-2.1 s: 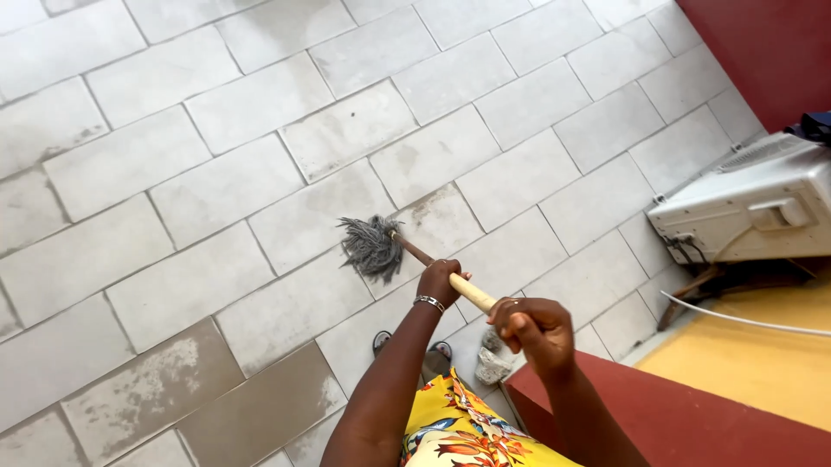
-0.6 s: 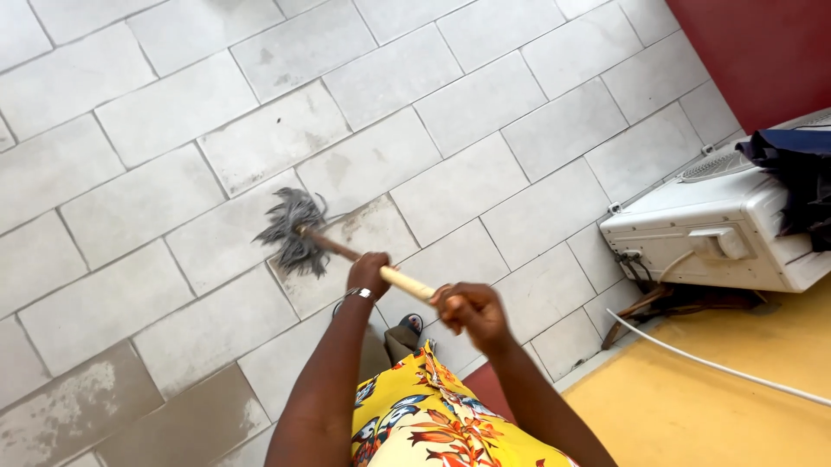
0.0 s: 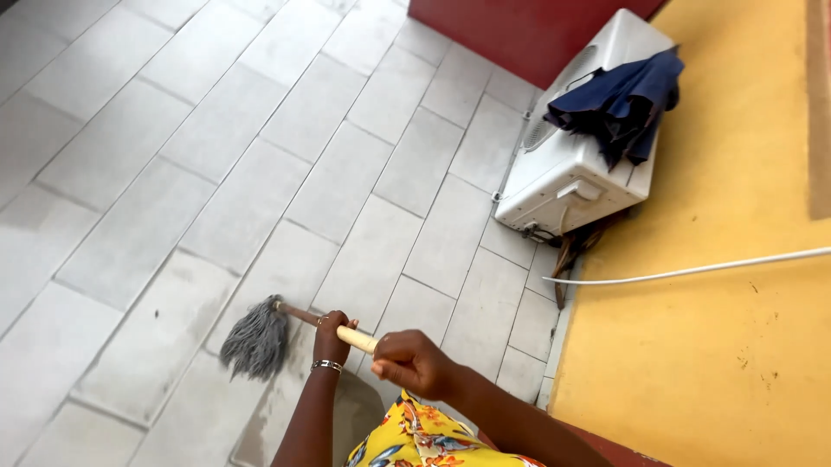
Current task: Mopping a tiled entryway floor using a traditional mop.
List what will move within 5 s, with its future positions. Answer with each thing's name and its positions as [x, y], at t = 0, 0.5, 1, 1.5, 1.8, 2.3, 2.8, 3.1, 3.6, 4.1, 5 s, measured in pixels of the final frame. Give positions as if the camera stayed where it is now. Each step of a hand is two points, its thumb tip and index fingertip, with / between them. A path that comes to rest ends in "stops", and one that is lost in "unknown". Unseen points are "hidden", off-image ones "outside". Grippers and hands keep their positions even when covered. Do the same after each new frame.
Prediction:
grey string mop with wooden handle: [306, 317] [289, 261] [194, 333] [196, 303] [227, 228] [252, 160] [173, 215] [104, 267] [85, 232] [84, 117] [29, 115]
left hand: [356, 321]/[345, 326] [352, 276]/[338, 279] [271, 320]/[258, 329] [256, 307]/[246, 318] [278, 252]/[269, 259] [294, 204]/[280, 206] [245, 232]/[234, 238] [190, 274]/[177, 287] [172, 250]/[164, 259] [181, 157]/[177, 162] [138, 142]/[128, 150]
right hand: [373, 367]/[386, 374] [357, 291]/[359, 309] [268, 301]/[270, 320] [235, 311]/[248, 322] [259, 219]/[277, 234] [287, 150]/[296, 167] [226, 154]/[227, 170] [134, 215]/[152, 234] [95, 204]/[115, 216] [100, 71]/[117, 84] [62, 24]/[85, 30]

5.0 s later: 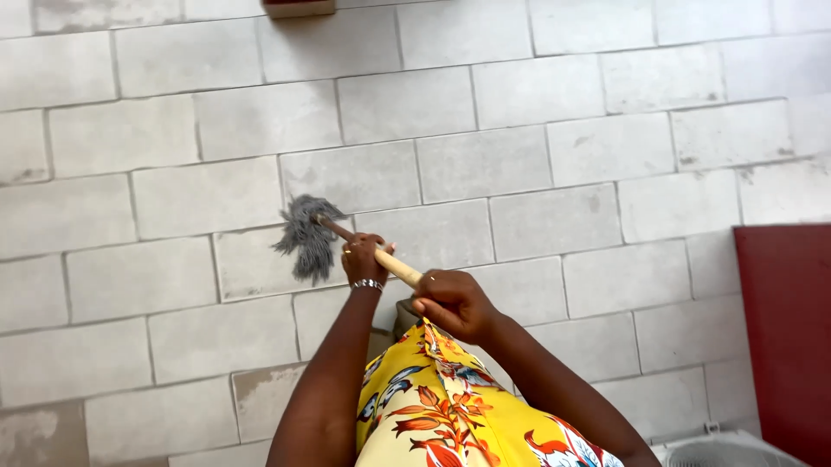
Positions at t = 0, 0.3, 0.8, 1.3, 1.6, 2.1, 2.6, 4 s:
grey string mop with wooden handle: [341, 232] [377, 194] [420, 159] [353, 129] [377, 116] [453, 117] [381, 108] [350, 4]
left hand: [392, 246]/[380, 246] [409, 228]/[400, 219] [451, 214]/[440, 206] [388, 180]/[384, 175] [403, 174]/[389, 168] [453, 175]/[442, 166] [413, 162]/[404, 160] [385, 68]/[385, 67]
right hand: [415, 304]/[427, 308] [427, 284]/[436, 294] [506, 204]/[496, 225] [444, 148]/[433, 162] [411, 143]/[405, 163] [441, 148]/[446, 153] [453, 130]/[448, 133] [403, 11]/[400, 9]

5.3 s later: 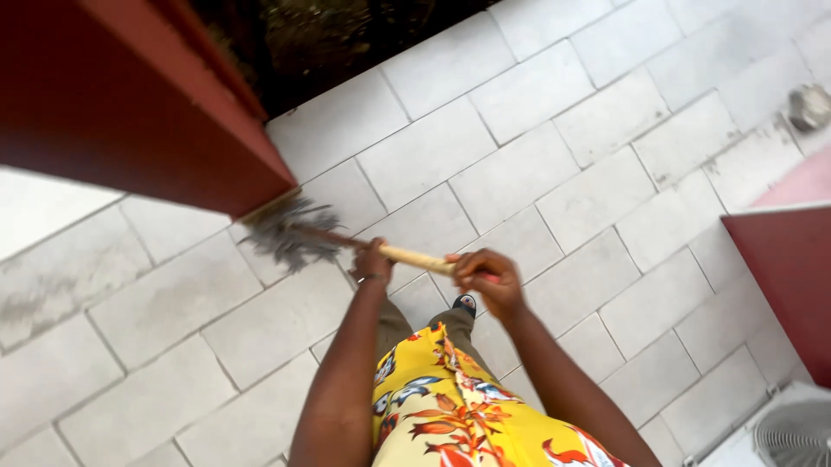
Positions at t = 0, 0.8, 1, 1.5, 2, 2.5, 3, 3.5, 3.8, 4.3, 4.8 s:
grey string mop with wooden handle: [348, 243] [402, 193] [389, 184] [424, 199] [535, 237] [522, 170] [424, 108] [438, 90] [521, 106] [651, 163] [639, 82]
left hand: [394, 260]/[384, 244] [404, 222]/[393, 219] [393, 218]/[386, 209] [413, 228]/[415, 216] [528, 273]/[525, 266] [517, 224]/[511, 215] [428, 169]/[421, 161] [427, 154]/[428, 142] [501, 176]/[499, 169] [609, 236]/[604, 224] [602, 161]/[594, 151]
right hand: [464, 282]/[466, 278] [430, 279]/[423, 278] [416, 283]/[410, 284] [458, 286]/[448, 283] [611, 317]/[604, 310] [553, 266]/[552, 255] [475, 197]/[485, 196] [494, 157]/[507, 156] [583, 180]/[598, 177] [711, 209]/[726, 199] [700, 129]/[718, 127]

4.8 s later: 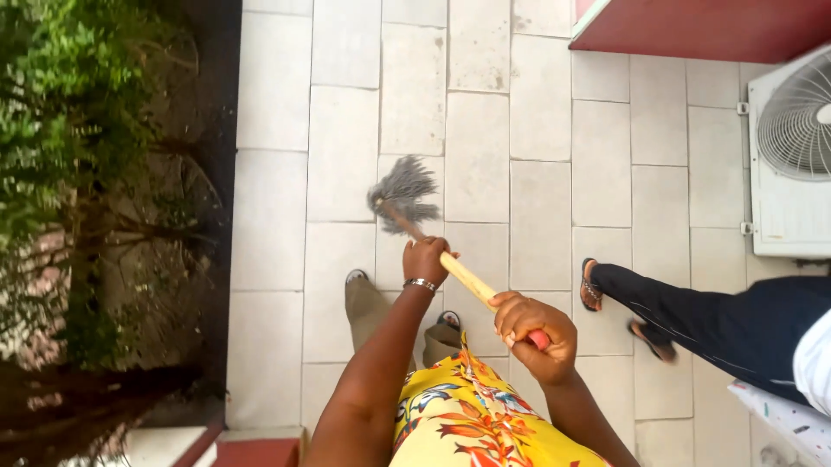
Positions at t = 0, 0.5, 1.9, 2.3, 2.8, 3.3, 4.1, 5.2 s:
grey string mop with wooden handle: [412, 231] [287, 211] [508, 33] [487, 24] outside outside outside outside
left hand: [458, 255]/[444, 255] [340, 237]/[334, 236] [498, 116]/[492, 114] [469, 112]/[463, 104] [595, 73]/[596, 62] [689, 20]/[689, 7] [759, 2]/outside [830, 4]/[829, 2]
right hand: [505, 334]/[516, 336] [375, 265]/[384, 264] [561, 71]/[568, 62] [523, 14]/[529, 25] outside [704, 11]/outside [720, 21]/[725, 20] [765, 67]/[772, 66]

